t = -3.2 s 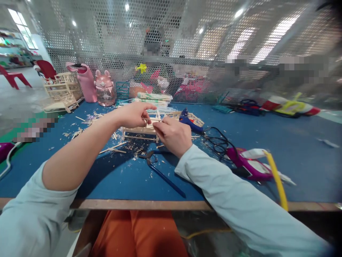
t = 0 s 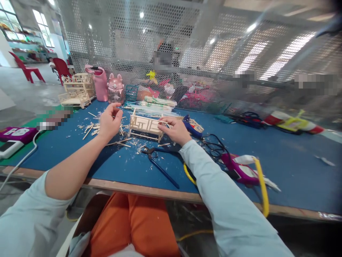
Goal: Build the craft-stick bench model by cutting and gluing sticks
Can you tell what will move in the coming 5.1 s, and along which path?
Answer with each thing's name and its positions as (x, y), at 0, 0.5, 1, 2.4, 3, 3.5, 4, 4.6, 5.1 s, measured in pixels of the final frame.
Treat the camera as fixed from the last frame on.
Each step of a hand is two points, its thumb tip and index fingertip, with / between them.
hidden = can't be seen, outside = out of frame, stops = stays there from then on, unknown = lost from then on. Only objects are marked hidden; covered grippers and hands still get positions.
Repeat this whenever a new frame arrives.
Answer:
craft-stick bench model: (146, 126) (149, 124) (148, 124) (148, 124) (148, 124) (148, 124) (152, 125) (154, 126) (150, 123)
short wooden stick piece: hidden hidden hidden (157, 131) (157, 137) hidden hidden (163, 126) (160, 139)
left hand: (122, 111)/(121, 106) (160, 127)/(158, 126) (154, 125)/(154, 125) (158, 134)/(155, 136) (158, 139)/(156, 144) (126, 106)/(124, 106) (136, 126)/(131, 122) (143, 120)/(144, 116) (158, 139)/(155, 147)
right hand: (158, 126)/(158, 126) (158, 126)/(158, 127) (157, 126)/(157, 127) (160, 130)/(159, 131) (158, 139)/(158, 139) (167, 127)/(170, 126) (166, 125)/(169, 124) (163, 130)/(158, 128) (167, 143)/(168, 138)

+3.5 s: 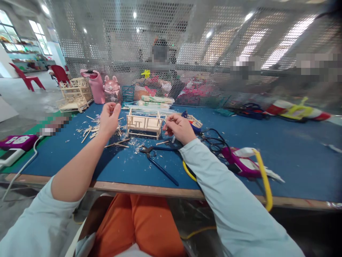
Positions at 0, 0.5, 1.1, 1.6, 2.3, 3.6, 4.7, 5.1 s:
scissors with yellow and red handles: (190, 170) (190, 170) (190, 170) (190, 170) (196, 162) (168, 146) (168, 147) (171, 150)
short wooden stick piece: hidden hidden (159, 124) (157, 138) hidden (155, 138) (154, 143) (159, 143)
left hand: (121, 107)/(119, 108) (133, 126)/(128, 122) (138, 120)/(139, 116) (154, 138)/(153, 146) (146, 133)/(144, 139) (158, 135)/(157, 139) (160, 142)/(154, 146) (159, 137)/(157, 143)
right hand: (163, 125)/(166, 124) (162, 123)/(165, 122) (159, 128)/(154, 127) (164, 141)/(165, 136) (200, 167)/(197, 155) (156, 157)/(161, 140) (158, 153)/(161, 139) (168, 150)/(162, 144)

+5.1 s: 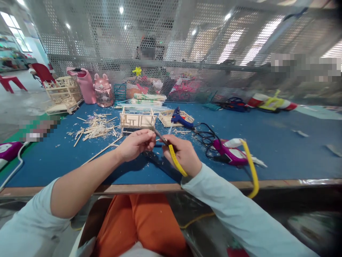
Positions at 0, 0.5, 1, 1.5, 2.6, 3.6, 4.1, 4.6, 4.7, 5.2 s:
scissors with yellow and red handles: (169, 147) (168, 131) (166, 141) (159, 129) (163, 135) (163, 135) (195, 156) (204, 156) stops
short wooden stick piece: (156, 141) (157, 128) (153, 131) (150, 133) (149, 131) (152, 131) (147, 131) (147, 127) (147, 124) (149, 119)
left hand: (156, 135)/(154, 141) (156, 133)/(156, 131) (154, 130)/(156, 129) (151, 136)/(150, 138) (151, 129)/(153, 128) (150, 129)/(151, 128) (147, 132)/(144, 129) (148, 128)/(141, 128) (148, 127)/(141, 127) (146, 118)/(150, 107)
right hand: (165, 147)/(158, 141) (156, 128)/(155, 126) (155, 131)/(158, 121) (150, 135)/(154, 124) (148, 148)/(151, 129) (158, 139)/(156, 132) (199, 161)/(200, 157) (147, 127)/(146, 129) (147, 124)/(146, 127) (148, 120)/(146, 123)

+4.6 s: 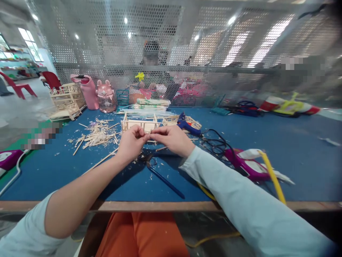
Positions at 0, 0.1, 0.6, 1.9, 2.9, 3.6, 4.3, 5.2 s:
craft-stick bench model: (140, 126) (140, 126) (142, 129) (149, 121) (142, 121) (142, 119) (146, 122) (136, 118)
short wooden stick piece: (149, 134) (149, 132) (151, 125) hidden hidden hidden hidden hidden
left hand: (150, 136)/(142, 136) (150, 135)/(143, 135) (148, 125)/(153, 113) (151, 110)/(151, 99) (134, 120)/(128, 110) (142, 127)/(137, 121) (139, 130)/(140, 120) (128, 119)/(126, 117)
right hand: (149, 135)/(148, 136) (149, 132)/(148, 134) (151, 127)/(148, 129) (166, 119)/(165, 115) (146, 124)/(152, 125) (139, 128)/(137, 127) (140, 125)/(138, 125) (163, 117)/(162, 119)

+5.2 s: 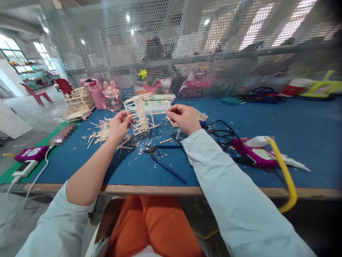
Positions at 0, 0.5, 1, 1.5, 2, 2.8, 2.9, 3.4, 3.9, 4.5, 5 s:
craft-stick bench model: (139, 114) (118, 101) (151, 120) (151, 118) (150, 117) (148, 116) (148, 115) (146, 120) (145, 124) (145, 125) (144, 122)
thin wooden stick piece: hidden hidden (152, 134) (144, 121) (144, 120) (147, 121) (147, 121) hidden hidden hidden (152, 122)
left hand: (133, 116)/(131, 114) (115, 107)/(116, 104) (143, 124)/(142, 122) (145, 125)/(146, 120) (143, 120)/(144, 122) (143, 120)/(143, 123) (143, 120)/(143, 123) (149, 110)/(147, 113) (151, 119)/(151, 120) (151, 108)/(152, 108) (153, 125)/(154, 122)
right hand: (166, 112)/(165, 114) (130, 133)/(130, 135) (154, 133)/(154, 136) (147, 120)/(144, 120) (148, 121)/(146, 118) (153, 124)/(149, 117) (155, 121)/(151, 113) (160, 122)/(161, 116) (159, 131)/(159, 121) (153, 122)/(154, 122) (153, 122)/(154, 122)

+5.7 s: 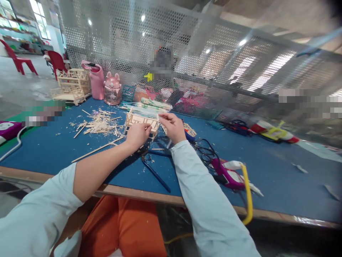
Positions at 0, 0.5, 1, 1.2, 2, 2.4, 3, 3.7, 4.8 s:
thin wooden stick piece: (151, 126) (150, 127) (149, 135) (149, 130) (151, 126) (152, 126) (160, 140) (159, 129) (160, 128)
left hand: (151, 127)/(152, 130) (150, 129)/(151, 128) (146, 136)/(148, 138) (148, 131)/(148, 131) (151, 126)/(152, 127) (151, 127)/(153, 128) (158, 141)/(155, 149) (158, 132)/(157, 134) (159, 127)/(161, 131)
right hand: (160, 119)/(159, 116) (152, 124)/(152, 123) (153, 123)/(152, 123) (152, 123)/(151, 123) (165, 115)/(170, 107) (181, 162)/(188, 163) (189, 172)/(191, 162) (174, 160)/(182, 164) unknown

